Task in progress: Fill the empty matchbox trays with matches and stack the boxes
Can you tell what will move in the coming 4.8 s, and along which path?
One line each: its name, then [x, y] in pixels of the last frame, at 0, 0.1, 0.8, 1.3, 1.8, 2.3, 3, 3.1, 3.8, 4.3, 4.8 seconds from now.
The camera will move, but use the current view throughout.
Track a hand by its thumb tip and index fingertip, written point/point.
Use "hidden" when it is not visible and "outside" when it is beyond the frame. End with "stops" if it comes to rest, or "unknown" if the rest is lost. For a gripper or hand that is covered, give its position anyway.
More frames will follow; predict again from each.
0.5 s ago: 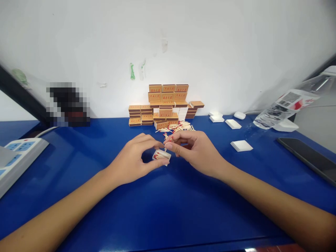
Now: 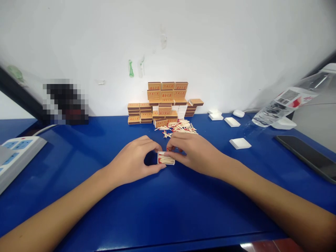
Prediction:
white matchbox tray with matches: [166, 159] [166, 159] [169, 158] [169, 160] [169, 162] [167, 151] [170, 155] [170, 155] [169, 150] [168, 151] [167, 152]
red-tipped match: hidden hidden hidden hidden hidden [162, 146] [164, 147] [164, 147] [168, 141] [168, 149] hidden
left hand: [163, 164]/[162, 155] [165, 165]/[163, 155] [168, 166]/[166, 154] [170, 167]/[169, 151] [170, 169]/[172, 144] [168, 158]/[166, 141] [170, 161]/[170, 135] [170, 161]/[170, 133] [168, 158]/[165, 130] [168, 158]/[167, 131] [168, 159]/[168, 132]
right hand: [165, 154]/[169, 154] [165, 155]/[170, 155] [170, 155]/[170, 156] [168, 160]/[171, 162] [170, 162]/[171, 163] [167, 142]/[170, 146] [164, 150]/[170, 145] [164, 149]/[167, 143] [171, 141]/[169, 143] [168, 149]/[169, 153] [171, 150]/[173, 151]

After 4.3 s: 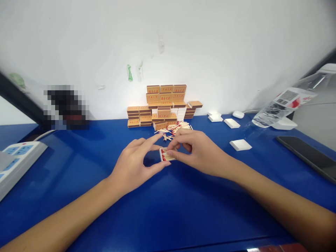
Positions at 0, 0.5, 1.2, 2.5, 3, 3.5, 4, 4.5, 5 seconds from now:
white matchbox tray with matches: [167, 155] [167, 155] [167, 147] [169, 154] [170, 162] stops
red-tipped match: hidden hidden [168, 143] [169, 152] hidden hidden hidden hidden hidden
red-tipped match: hidden hidden hidden hidden hidden [184, 140] [183, 144] [172, 156] [172, 157]
red-tipped match: hidden hidden hidden hidden [193, 146] [193, 146] [194, 149] [192, 155] [191, 161]
left hand: [168, 161]/[166, 134] [168, 162]/[167, 135] [167, 156]/[163, 141] [169, 162]/[166, 149] [169, 170]/[170, 155] [168, 167]/[169, 152] [167, 167]/[169, 151] [167, 166]/[168, 147] [168, 167]/[169, 146]
right hand: [168, 152]/[169, 156] [171, 153]/[173, 154] [170, 141]/[169, 143] [174, 153]/[175, 156] [189, 137]/[189, 139] [189, 141]/[187, 141] [185, 142]/[189, 146] [178, 153]/[179, 156] [179, 153]/[182, 154]

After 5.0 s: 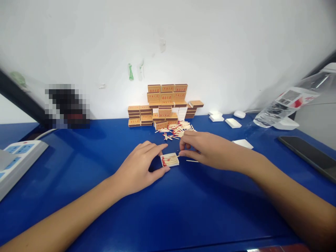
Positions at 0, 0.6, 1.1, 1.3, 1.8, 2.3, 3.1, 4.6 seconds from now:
red-tipped match: [192, 161] [188, 159] [185, 158] [181, 155] [167, 150] hidden hidden hidden
red-tipped match: hidden hidden hidden hidden hidden [170, 135] [175, 142] [177, 142]
red-tipped match: hidden hidden hidden hidden hidden hidden [181, 147] [186, 151]
left hand: [169, 167]/[170, 146] [168, 167]/[170, 146] [169, 167]/[170, 145] [169, 167]/[171, 146] [169, 162]/[168, 139] [169, 167]/[170, 147] [168, 166]/[169, 145] [168, 166]/[169, 142]
right hand: [181, 153]/[184, 154] [179, 155]/[181, 157] [189, 160]/[192, 161] [184, 158]/[185, 157] [167, 150]/[170, 152] [169, 135]/[174, 138] [176, 141]/[181, 144] [178, 145]/[179, 148]

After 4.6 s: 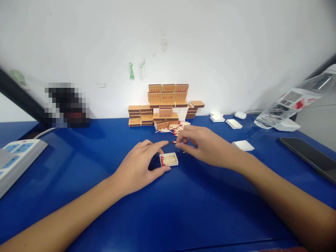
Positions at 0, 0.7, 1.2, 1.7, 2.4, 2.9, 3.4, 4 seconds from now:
red-tipped match: [177, 143] [176, 142] [178, 143] [177, 143] [174, 145] [170, 158] hidden hidden
red-tipped match: [185, 152] [185, 152] [185, 152] [185, 152] [185, 152] [186, 152] [181, 142] [169, 150]
right hand: [178, 146]/[180, 148] [179, 141]/[182, 144] [180, 141]/[179, 144] [183, 140]/[185, 144] [176, 145]/[178, 148] [188, 149]/[189, 149] [181, 143]/[181, 143] [167, 146]/[169, 150]

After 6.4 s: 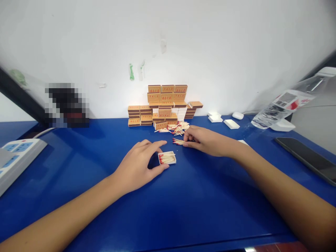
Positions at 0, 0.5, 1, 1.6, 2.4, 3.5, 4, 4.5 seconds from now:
small bunch of red-tipped matches: [178, 142] [180, 143] [184, 144] [168, 158] [168, 159] [168, 161] hidden hidden
right hand: [182, 143]/[186, 144] [183, 144]/[189, 147] [189, 141]/[193, 146] [174, 156]/[173, 157] [173, 156]/[175, 158] [171, 160]/[169, 162] [177, 147]/[177, 151] [187, 148]/[190, 149]

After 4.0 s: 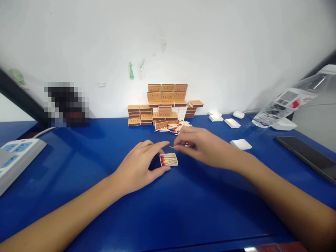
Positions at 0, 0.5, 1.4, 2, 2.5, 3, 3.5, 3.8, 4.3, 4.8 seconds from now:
white matchbox tray with matches: [169, 160] [168, 156] [169, 160] [168, 159] [168, 160] [168, 159] [168, 158] [166, 156] [165, 151] [162, 151]
red-tipped match: hidden [180, 147] [169, 154] hidden hidden hidden hidden hidden hidden hidden
red-tipped match: hidden hidden hidden [176, 144] [174, 145] [175, 147] [167, 153] hidden hidden hidden
red-tipped match: [173, 147] [176, 152] [176, 152] [176, 152] [176, 152] [176, 152] [176, 152] [176, 152] [180, 155] [181, 156]
left hand: [168, 166]/[171, 143] [167, 163]/[169, 143] [170, 166]/[170, 145] [168, 165]/[170, 148] [169, 166]/[171, 145] [168, 165]/[171, 144] [168, 164]/[169, 141] [166, 162]/[168, 142] [164, 158]/[166, 139] [163, 157]/[164, 145]
right hand: [177, 147]/[177, 150] [187, 147]/[191, 148] [176, 151]/[176, 154] [183, 146]/[186, 149] [178, 144]/[179, 148] [177, 144]/[179, 147] [171, 152]/[171, 154] [177, 148]/[179, 150] [181, 149]/[176, 154] [183, 152]/[183, 155]

